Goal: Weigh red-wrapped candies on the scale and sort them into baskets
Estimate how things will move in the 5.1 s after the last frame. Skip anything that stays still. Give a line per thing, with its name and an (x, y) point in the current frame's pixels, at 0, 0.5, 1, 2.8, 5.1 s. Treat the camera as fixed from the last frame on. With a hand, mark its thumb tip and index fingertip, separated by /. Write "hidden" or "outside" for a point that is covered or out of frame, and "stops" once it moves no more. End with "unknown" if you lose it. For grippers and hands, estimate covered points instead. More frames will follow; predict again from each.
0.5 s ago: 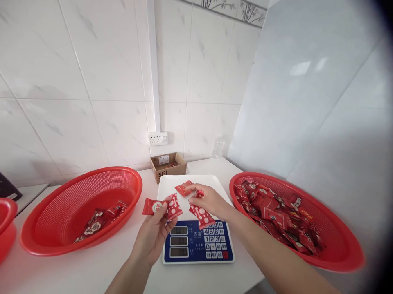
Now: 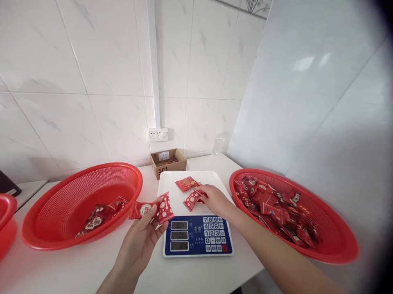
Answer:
red candy with round white logo: (142, 210) (151, 219) (180, 293) outside (262, 204)
red polka-dot candy: (163, 208) (173, 221) outside (202, 189) (202, 189)
left hand: (158, 207)/(161, 199) (166, 218)/(168, 209) outside outside (140, 243)/(137, 229)
right hand: (201, 195)/(193, 192) (196, 202)/(188, 197) (211, 279)/(200, 265) (198, 277)/(193, 272) (268, 208)/(267, 198)

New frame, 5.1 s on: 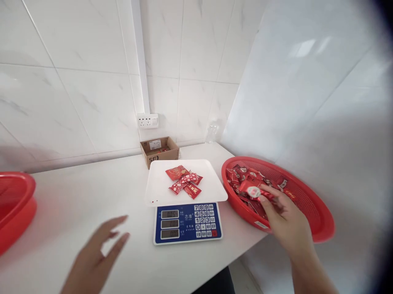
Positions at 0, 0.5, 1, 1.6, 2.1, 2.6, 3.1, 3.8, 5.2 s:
red candy with round white logo: (253, 191) (261, 191) stops
red polka-dot candy: (192, 178) (192, 178) (192, 178) (192, 178) (192, 178) (192, 178) (193, 179) hidden (112, 175)
red polka-dot candy: (178, 186) (178, 186) (178, 186) (180, 186) (153, 180) (103, 178) stops
red plastic basket: (12, 208) (12, 208) (38, 196) (74, 194) stops
right hand: (259, 195)/(259, 185) (233, 200)/(233, 190) stops

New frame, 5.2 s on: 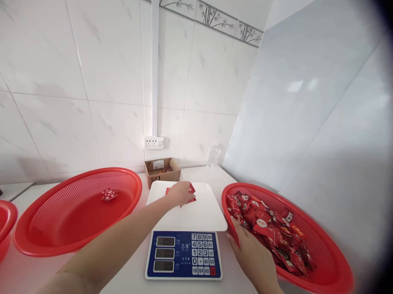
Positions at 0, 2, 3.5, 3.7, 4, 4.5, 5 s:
red candy with black character: hidden hidden (244, 201) (206, 192) (170, 206) stops
small dark red candy: hidden hidden hidden (213, 209) (193, 207) (188, 208) (188, 208)
right hand: (233, 233)/(232, 219) (241, 228)/(233, 214) (246, 214)/(246, 213) (211, 207)/(207, 200) (194, 207)/(192, 191) (248, 207)/(249, 201) (253, 208)/(256, 206)

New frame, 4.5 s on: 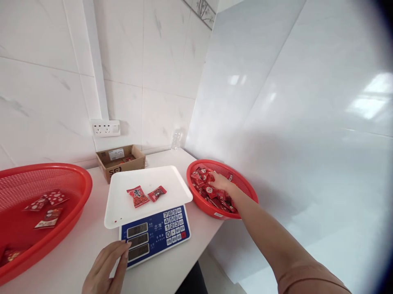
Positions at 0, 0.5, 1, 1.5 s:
red candy with yellow and white stripe: hidden (211, 179) (164, 175) (158, 181)
right hand: (206, 179)/(206, 174) (209, 179)/(211, 176) (168, 181)/(163, 169) (160, 195)/(160, 199)

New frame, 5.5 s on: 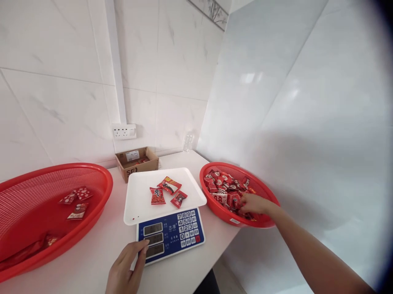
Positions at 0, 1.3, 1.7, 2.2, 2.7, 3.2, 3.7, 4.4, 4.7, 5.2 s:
red candy with dark emblem: hidden (176, 200) (174, 198) (168, 198) (168, 198) (168, 198) (168, 198) (168, 198) (167, 196) (200, 187)
small red wrapped candy: hidden hidden hidden (176, 196) (201, 205) (209, 236) (217, 212) hidden hidden hidden
left hand: (145, 251)/(149, 244) (143, 251)/(148, 245) (145, 251)/(149, 245) (144, 251)/(149, 245) (143, 251)/(149, 245) (158, 267)/(166, 261) (160, 265)/(167, 261) (157, 264)/(164, 260) (156, 262)/(164, 257) (155, 262)/(163, 257)

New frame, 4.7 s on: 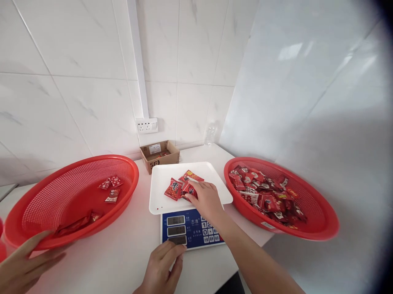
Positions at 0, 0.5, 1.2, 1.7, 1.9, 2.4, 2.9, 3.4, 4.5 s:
red candy with black character: (174, 189) (174, 189) (174, 189) (174, 189) (174, 189) (174, 189) (174, 189) (174, 189) (197, 186)
red candy with dark emblem: (189, 189) (226, 184) (281, 205) hidden hidden hidden hidden hidden hidden
plain red wrapped candy: hidden hidden hidden (236, 204) (213, 190) (190, 188) (183, 184) (275, 199) (269, 216)
left hand: (180, 253)/(187, 250) (179, 253)/(186, 250) (180, 254)/(187, 251) (180, 255)/(187, 252) (179, 254)/(186, 251) (179, 252)/(186, 250) (179, 251)/(186, 249) (180, 252)/(187, 250) (196, 207)/(197, 193)
right hand: (187, 193)/(187, 182) (228, 179)/(227, 175) (283, 197)/(280, 191) (234, 200)/(231, 198) (208, 189)/(206, 185) (187, 189)/(182, 179) (181, 188)/(175, 176) (265, 194)/(263, 187) (267, 216)/(258, 203)

